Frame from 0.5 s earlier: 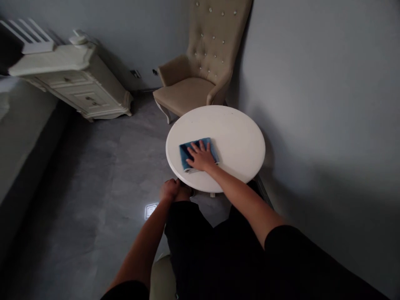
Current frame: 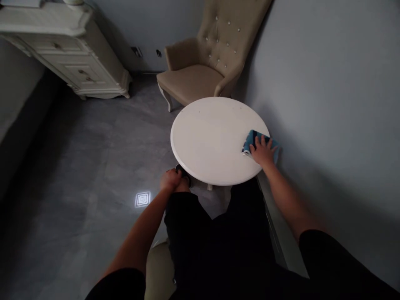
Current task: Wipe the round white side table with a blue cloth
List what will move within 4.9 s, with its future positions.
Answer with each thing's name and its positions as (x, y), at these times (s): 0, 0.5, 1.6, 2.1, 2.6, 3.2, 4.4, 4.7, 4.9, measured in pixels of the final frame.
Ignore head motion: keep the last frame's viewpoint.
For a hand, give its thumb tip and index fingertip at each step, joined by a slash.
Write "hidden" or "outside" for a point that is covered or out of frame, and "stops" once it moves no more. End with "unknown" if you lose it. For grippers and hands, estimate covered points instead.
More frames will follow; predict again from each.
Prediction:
folded blue cloth: (260, 146) (193, 165) (196, 172) (254, 166) (258, 124) (195, 108) (258, 135) (255, 122) (256, 130)
right hand: (251, 144)/(257, 137) (182, 173)/(179, 159) (188, 182)/(181, 171) (245, 169)/(247, 157) (250, 119)/(259, 116) (184, 110)/(187, 103) (248, 132)/(254, 125) (246, 119)/(253, 114) (246, 127)/(252, 121)

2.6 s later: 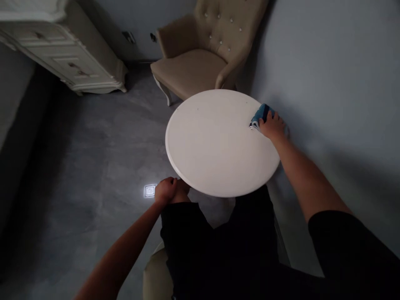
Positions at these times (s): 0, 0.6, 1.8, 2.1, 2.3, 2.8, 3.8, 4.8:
folded blue cloth: (267, 122) (192, 105) (267, 136) (264, 121) (264, 131) (260, 170) (254, 158) (251, 108)
right hand: (258, 117)/(269, 112) (179, 107)/(183, 99) (255, 134)/(262, 124) (253, 117)/(262, 110) (252, 127)/(260, 119) (248, 170)/(252, 157) (241, 157)/(247, 144) (240, 105)/(249, 97)

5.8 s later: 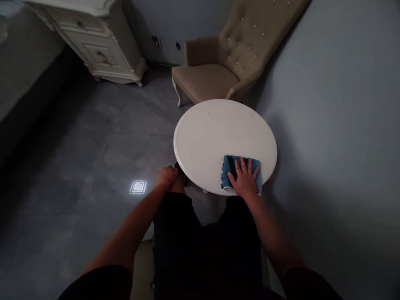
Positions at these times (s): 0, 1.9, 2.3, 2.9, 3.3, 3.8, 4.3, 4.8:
left hand: (175, 168)/(173, 173) (174, 172)/(171, 175) (173, 171)/(172, 175) (181, 165)/(184, 176) (174, 166)/(172, 173) stops

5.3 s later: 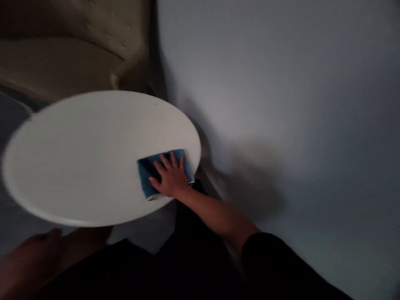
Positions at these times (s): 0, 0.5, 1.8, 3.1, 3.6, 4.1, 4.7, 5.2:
folded blue cloth: (165, 173) (173, 173) (163, 125) (162, 140) (157, 114) (163, 193) (150, 112) (151, 136)
right hand: (155, 180)/(160, 163) (156, 179)/(160, 164) (146, 123)/(153, 114) (147, 143)/(151, 130) (141, 113)/(149, 104) (147, 201)/(145, 180) (134, 111)/(142, 102) (135, 139)/(140, 126)

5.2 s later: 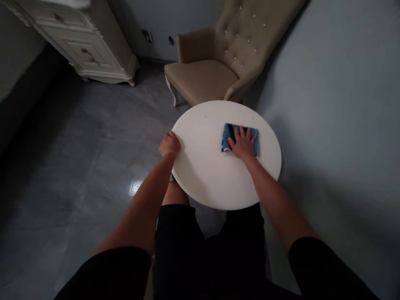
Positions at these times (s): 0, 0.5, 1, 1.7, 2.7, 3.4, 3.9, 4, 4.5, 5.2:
folded blue cloth: (241, 140) (236, 178) (242, 110) (222, 197) (228, 126) (225, 148) (229, 110) (228, 117) (216, 190) (230, 110)
right hand: (229, 138)/(236, 129) (224, 178)/(227, 163) (233, 106)/(240, 100) (208, 199)/(210, 179) (217, 124)/(223, 115) (213, 148)/(217, 137) (218, 107)/(225, 99) (216, 114)/(223, 106) (202, 194)/(205, 175) (220, 104)/(228, 100)

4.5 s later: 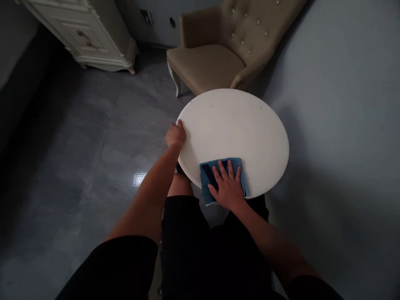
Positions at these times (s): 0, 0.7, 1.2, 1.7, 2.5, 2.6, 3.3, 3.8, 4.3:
folded blue cloth: (224, 180) (237, 99) (232, 158) (233, 136) (222, 152) (219, 166) (226, 103) (224, 119) (215, 163)
right hand: (209, 184)/(212, 165) (227, 92)/(235, 88) (217, 159)/(222, 144) (220, 136)/(224, 124) (208, 154)/(212, 139) (205, 168)/(208, 151) (213, 101)/(220, 91) (211, 118)/(217, 107) (201, 168)/(201, 152)

